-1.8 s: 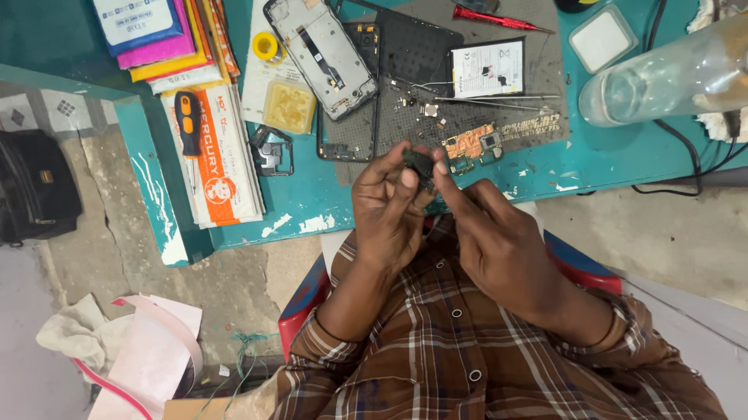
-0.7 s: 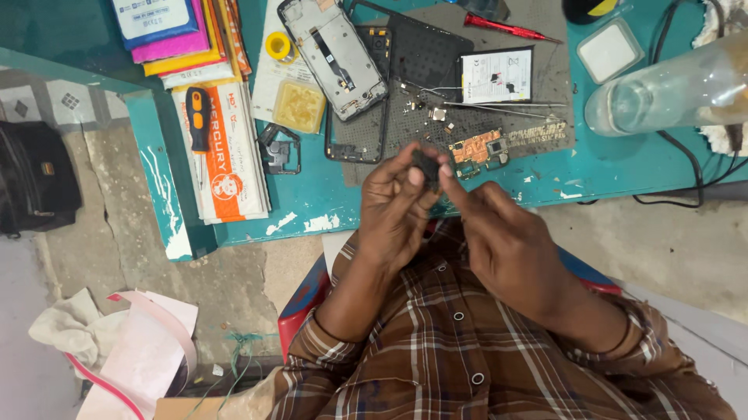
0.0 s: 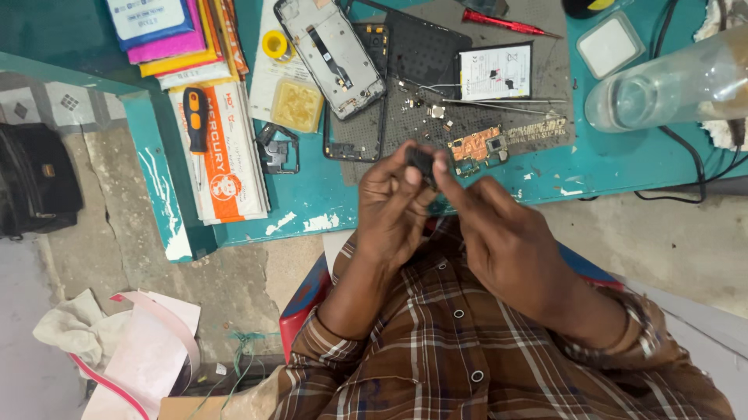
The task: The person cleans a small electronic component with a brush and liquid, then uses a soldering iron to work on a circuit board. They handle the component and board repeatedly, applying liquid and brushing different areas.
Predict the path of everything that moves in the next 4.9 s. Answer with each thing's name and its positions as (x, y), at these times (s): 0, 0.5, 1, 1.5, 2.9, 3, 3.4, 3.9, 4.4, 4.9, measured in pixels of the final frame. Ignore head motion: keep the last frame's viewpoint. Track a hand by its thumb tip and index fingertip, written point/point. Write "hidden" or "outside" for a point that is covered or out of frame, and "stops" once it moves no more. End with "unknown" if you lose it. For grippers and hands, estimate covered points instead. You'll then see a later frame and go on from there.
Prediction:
small green circuit board: (415, 155) (408, 151) (397, 153) (396, 155) (407, 153) (414, 154) (387, 152) (438, 179) (430, 184) (450, 197)
black and green toothbrush: (456, 192) (451, 190) (473, 219) (479, 222) (471, 205) (474, 206) (490, 197) (493, 196) (479, 199) (499, 202)
left hand: (415, 176)/(411, 159) (401, 165)/(401, 141) (393, 161)/(391, 136) (390, 163)/(386, 137) (410, 169)/(406, 147) (414, 170)/(410, 148) (384, 162)/(378, 139) (437, 188)/(427, 157) (427, 188)/(391, 143) (442, 203)/(407, 144)
right hand: (468, 216)/(442, 160) (460, 219)/(438, 169) (470, 236)/(443, 186) (475, 235)/(446, 187) (466, 216)/(438, 175) (466, 212)/(440, 173) (479, 211)/(470, 170) (475, 192)/(471, 167) (467, 203)/(451, 176) (458, 199)/(469, 188)

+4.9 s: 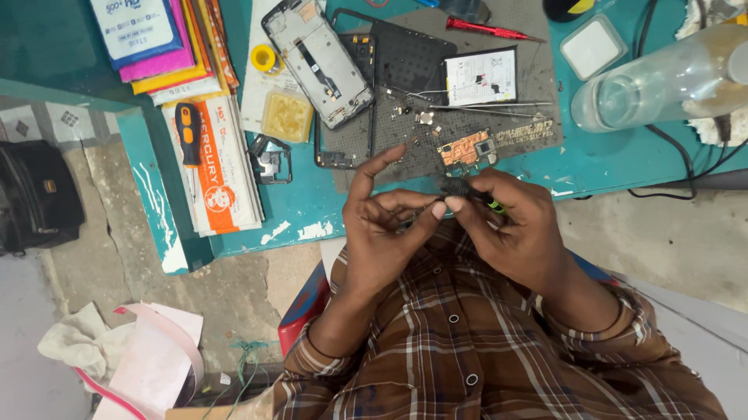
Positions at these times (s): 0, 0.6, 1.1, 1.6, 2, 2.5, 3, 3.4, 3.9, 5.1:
small green circuit board: (443, 201) (429, 186) (423, 177) (430, 203) (432, 198) (428, 197) (415, 185) (402, 185) (432, 189) (452, 199)
black and green toothbrush: (492, 204) (484, 208) (483, 205) (521, 181) (500, 210) (518, 198) (504, 214) (494, 208) (500, 190) (498, 192)
left hand: (436, 207)/(399, 150) (427, 197)/(420, 177) (426, 193)/(419, 173) (430, 216)/(428, 194) (430, 217)/(427, 189) (424, 209)/(421, 187) (409, 198)/(399, 175) (396, 190)/(381, 178) (421, 196)/(414, 188) (443, 220)/(435, 226)
right hand: (451, 202)/(462, 191) (456, 198)/(475, 185) (455, 198)/(469, 193) (471, 180)/(488, 181) (459, 208)/(478, 205) (475, 190)/(487, 189) (465, 208)/(474, 207) (458, 202)/(461, 185) (457, 186)/(472, 182) (475, 188)/(468, 188)

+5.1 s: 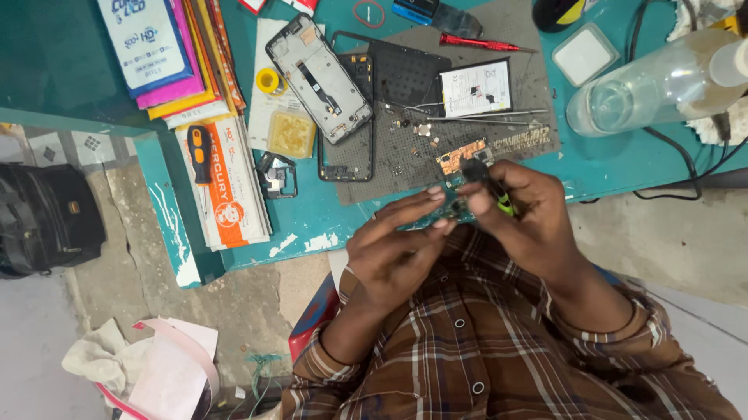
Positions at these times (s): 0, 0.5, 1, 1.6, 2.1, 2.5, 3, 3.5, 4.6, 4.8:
small green circuit board: (455, 208) (448, 201) (441, 217) (446, 211) (444, 191) (448, 207) (459, 215) (456, 220) (424, 210) (447, 213)
black and green toothbrush: (500, 198) (506, 197) (498, 208) (505, 196) (496, 215) (496, 221) (504, 207) (513, 206) (507, 203) (510, 212)
left hand: (446, 228)/(439, 235) (434, 212)/(422, 178) (437, 217)/(415, 172) (431, 218)/(401, 161) (444, 210)/(433, 179) (442, 219)/(441, 195) (449, 227)/(449, 206) (446, 227)/(448, 207) (410, 217)/(382, 195) (425, 230)/(414, 221)
right hand: (477, 196)/(471, 196) (465, 193)/(484, 206) (455, 201)/(499, 222) (467, 211)/(482, 205) (461, 206)/(460, 203) (460, 211)/(499, 228) (462, 202)/(510, 226) (466, 217)/(478, 209) (473, 189)/(506, 218) (479, 210)/(483, 193)

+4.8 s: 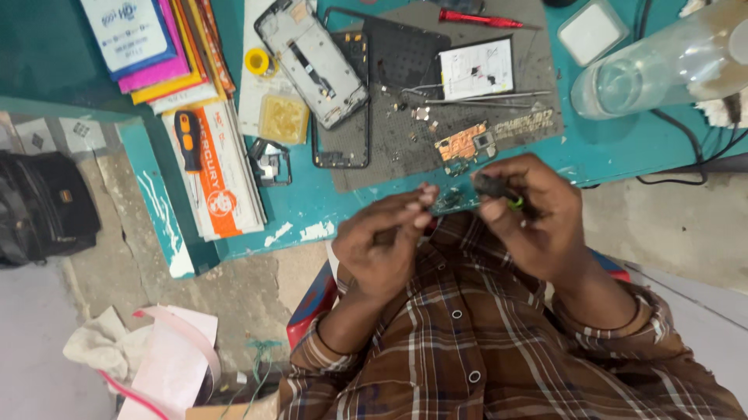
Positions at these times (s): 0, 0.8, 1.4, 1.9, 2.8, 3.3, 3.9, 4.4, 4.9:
small green circuit board: (446, 199) (450, 230) (444, 224) (439, 223) (440, 216) (432, 210) (431, 212) (440, 221) (437, 219)
black and green toothbrush: (511, 198) (499, 215) (488, 198) (486, 200) (480, 195) (481, 187) (485, 197) (481, 197) (480, 193)
left hand: (423, 217)/(413, 208) (435, 235)/(450, 202) (438, 222)/(449, 196) (428, 215)/(437, 197) (429, 209)/(437, 194) (423, 204)/(433, 185) (419, 211)/(429, 190) (429, 213)/(441, 193) (431, 217)/(440, 200)
right hand: (479, 196)/(483, 179) (469, 231)/(460, 217) (476, 212)/(444, 196) (469, 206)/(454, 185) (462, 203)/(443, 187) (459, 198)/(431, 181) (469, 206)/(446, 188) (467, 207)/(455, 190) (471, 189)/(443, 173)

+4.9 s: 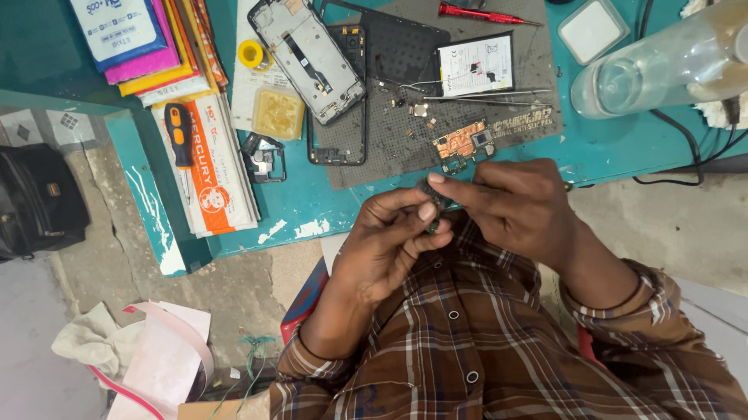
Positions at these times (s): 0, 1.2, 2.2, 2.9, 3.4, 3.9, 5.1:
small green circuit board: (434, 217) (419, 192) (424, 204) (397, 189) (402, 184) (400, 189) (431, 211)
black and green toothbrush: (477, 191) (521, 148) (516, 161) (502, 167) (515, 167) (504, 148) (501, 187)
left hand: (427, 215)/(436, 198) (413, 200)/(413, 179) (419, 218)/(392, 152) (394, 202)/(350, 151) (401, 203)/(354, 149) (403, 205)/(368, 148) (439, 224)/(433, 185)
right hand: (468, 188)/(440, 171) (509, 157)/(511, 136) (442, 208)/(444, 191) (432, 190)/(441, 171) (434, 191)/(441, 174) (424, 189)/(428, 172) (458, 225)/(448, 202)

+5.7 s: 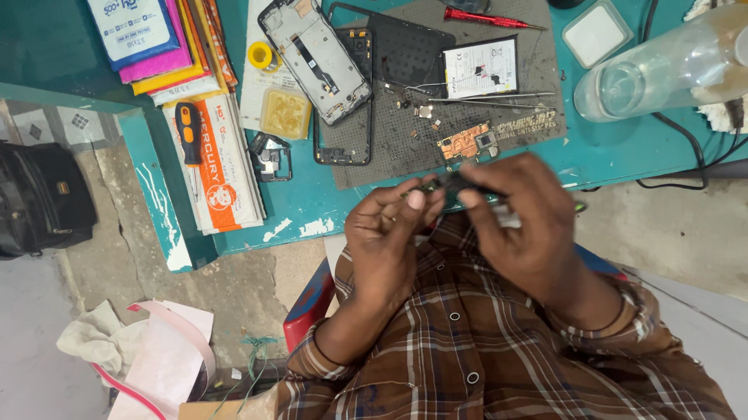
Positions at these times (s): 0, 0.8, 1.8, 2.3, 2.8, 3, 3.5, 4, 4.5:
small green circuit board: (427, 186) (420, 188) (435, 177) (430, 188) (420, 208) (413, 203) (410, 197) (421, 182) (439, 198)
black and green toothbrush: (500, 195) (501, 189) (498, 188) (491, 208) (519, 176) (528, 170) (509, 166) (502, 184) (492, 178)
left hand: (415, 199)/(418, 186) (408, 207)/(412, 198) (425, 198)/(429, 170) (419, 206)/(423, 177) (409, 220)/(421, 186) (403, 215)/(418, 185) (402, 213)/(408, 185) (407, 196)/(398, 148) (444, 214)/(439, 205)
right hand: (460, 192)/(467, 167) (460, 182)/(467, 172) (478, 189)/(473, 154) (452, 205)/(464, 190) (433, 217)/(436, 190) (444, 203)/(451, 180) (445, 197)/(457, 177) (452, 208)/(472, 168) (449, 204)/(446, 182)

